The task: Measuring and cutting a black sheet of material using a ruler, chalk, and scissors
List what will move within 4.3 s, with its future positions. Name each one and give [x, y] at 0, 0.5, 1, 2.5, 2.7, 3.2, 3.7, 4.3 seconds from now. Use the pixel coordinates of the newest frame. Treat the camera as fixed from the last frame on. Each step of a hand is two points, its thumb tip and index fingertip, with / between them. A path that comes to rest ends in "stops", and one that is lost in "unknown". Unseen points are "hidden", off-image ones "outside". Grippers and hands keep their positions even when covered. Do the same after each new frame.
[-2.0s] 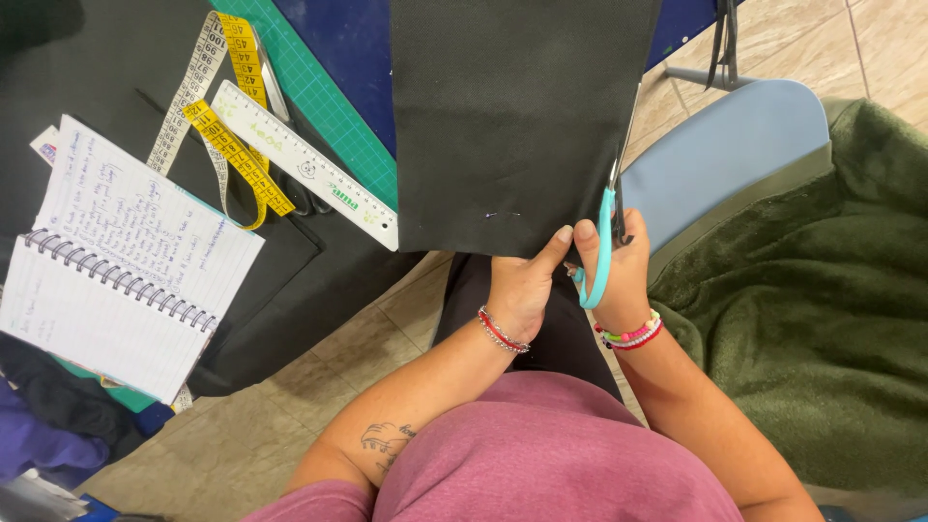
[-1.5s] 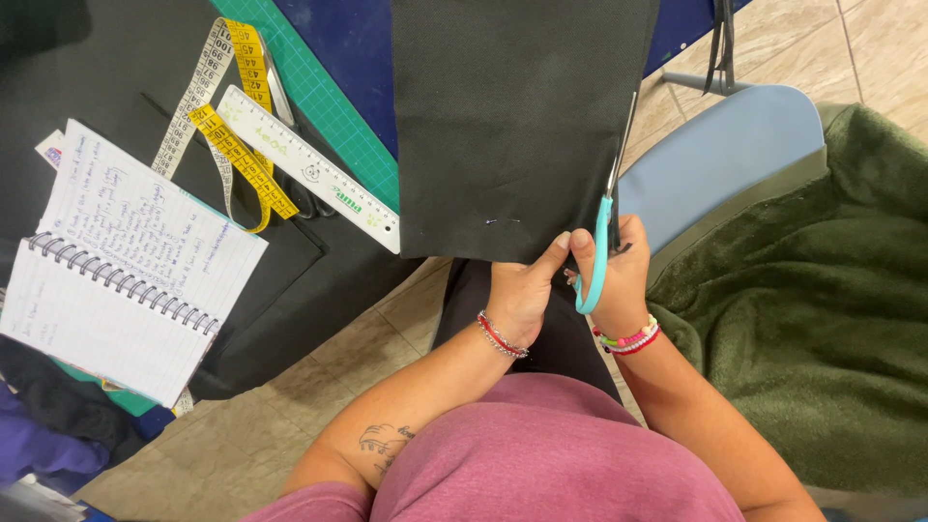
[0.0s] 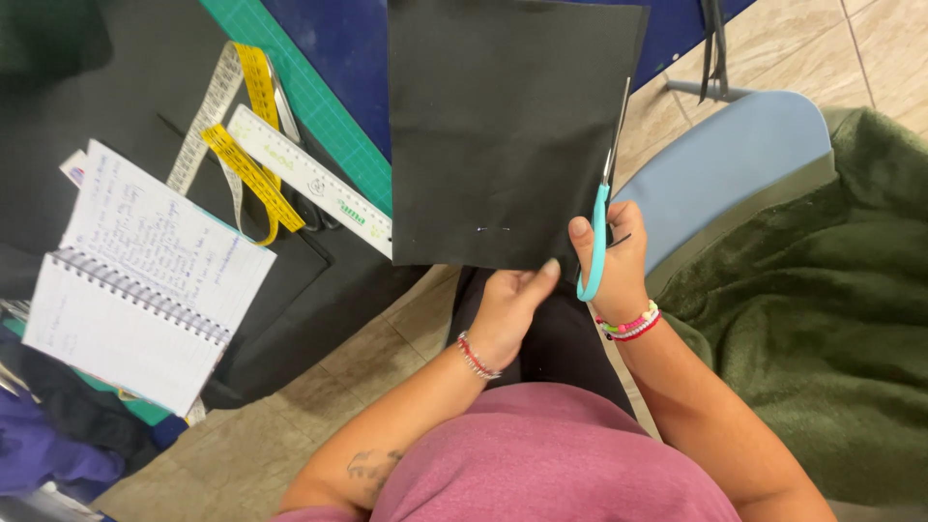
teal-handled scissors: [603, 187] [602, 179] [600, 175] [599, 150] [601, 151] [606, 137] [610, 124] [616, 107]
left hand: [561, 268]/[553, 250] [596, 136]/[617, 43] [601, 133]/[621, 39] [598, 133]/[621, 42] [597, 134]/[621, 42] [595, 133]/[620, 43] [596, 132]/[620, 44] [601, 127]/[619, 42]
right hand: [579, 213]/[599, 220] [576, 213]/[594, 212] [570, 209]/[597, 209] [567, 183]/[601, 188] [567, 183]/[601, 193] [570, 171]/[605, 183] [573, 156]/[607, 168] [578, 139]/[617, 161]

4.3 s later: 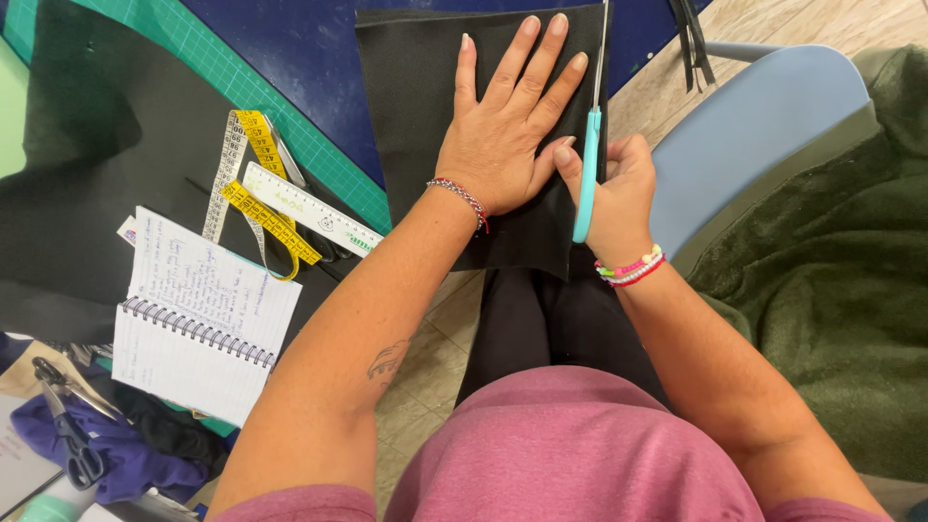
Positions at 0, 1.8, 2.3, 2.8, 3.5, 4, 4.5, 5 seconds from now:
black rectangular sheet: [481, 138] [486, 146] [487, 146] [485, 148] [481, 143] [482, 146] [506, 154] [529, 148]
teal-handled scissors: [594, 113] hidden hidden hidden [666, 240] [639, 239] [637, 269] [642, 275]
left hand: [576, 139]/[583, 54] [575, 146]/[582, 58] [574, 145]/[589, 58] [582, 153]/[585, 59] [578, 152]/[572, 64] [553, 304]/[544, 292] [479, 257]/[482, 247] [462, 262]/[487, 233]

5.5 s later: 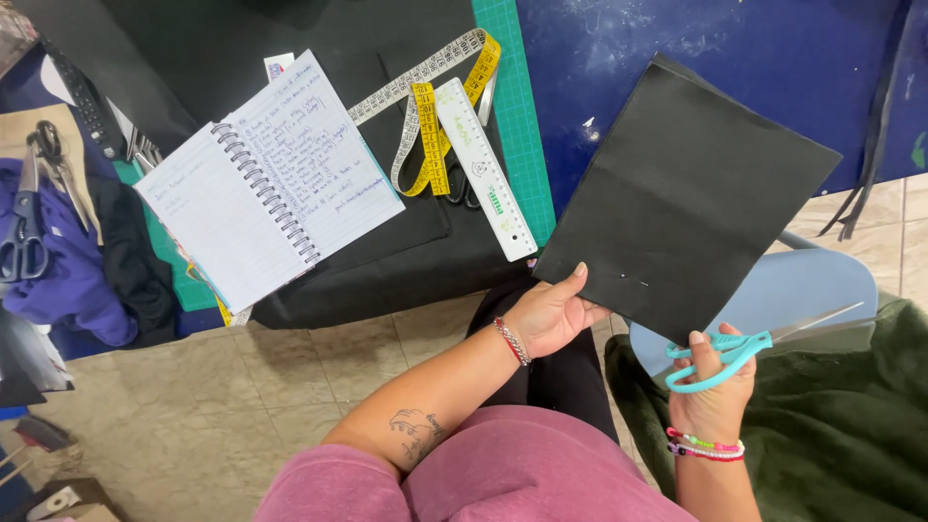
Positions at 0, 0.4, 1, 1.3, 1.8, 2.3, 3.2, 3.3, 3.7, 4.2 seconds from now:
black rectangular sheet: [684, 200] [683, 204] [703, 197] [653, 137] [653, 28] [655, 30] [650, 46] [652, 49] [665, 101] [666, 97]
teal-handled scissors: [758, 341] [761, 344] [742, 347] [766, 347] [827, 280] outside outside stops
left hand: [584, 265]/[612, 259] [594, 271]/[617, 261] [619, 266]/[624, 238] [582, 112]/[593, 63] outside outside outside outside [610, 13]/outside [617, 213]/[632, 125]
right hand: [698, 335]/[724, 330] [701, 338]/[726, 332] [681, 343]/[707, 332] [705, 343]/[720, 328] [761, 289]/[792, 270] outside [896, 83]/[927, 57] [811, 90]/[853, 56] [739, 155]/[785, 134] [750, 146]/[798, 125]

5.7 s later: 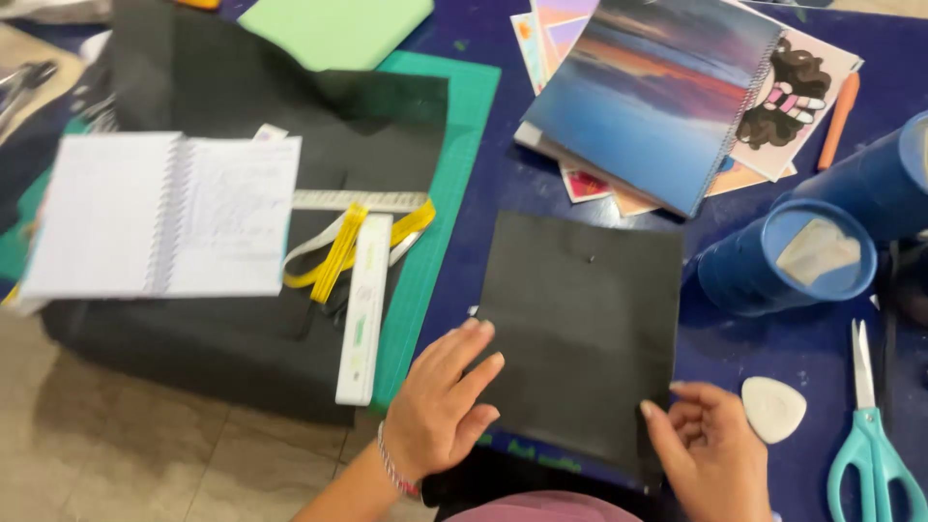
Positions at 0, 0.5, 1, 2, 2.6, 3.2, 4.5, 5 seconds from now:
yellow and white measuring tape: [341, 249] [341, 249] [341, 249] [284, 236] [398, 330] [444, 361] [382, 372] [388, 371]
right hand: [650, 412]/[680, 391] [635, 491]/[661, 452] outside/[668, 510] [653, 430]/[662, 417] outside/[652, 410] [672, 471]/[662, 461] [648, 467]/[679, 421] [668, 493]/[702, 422]

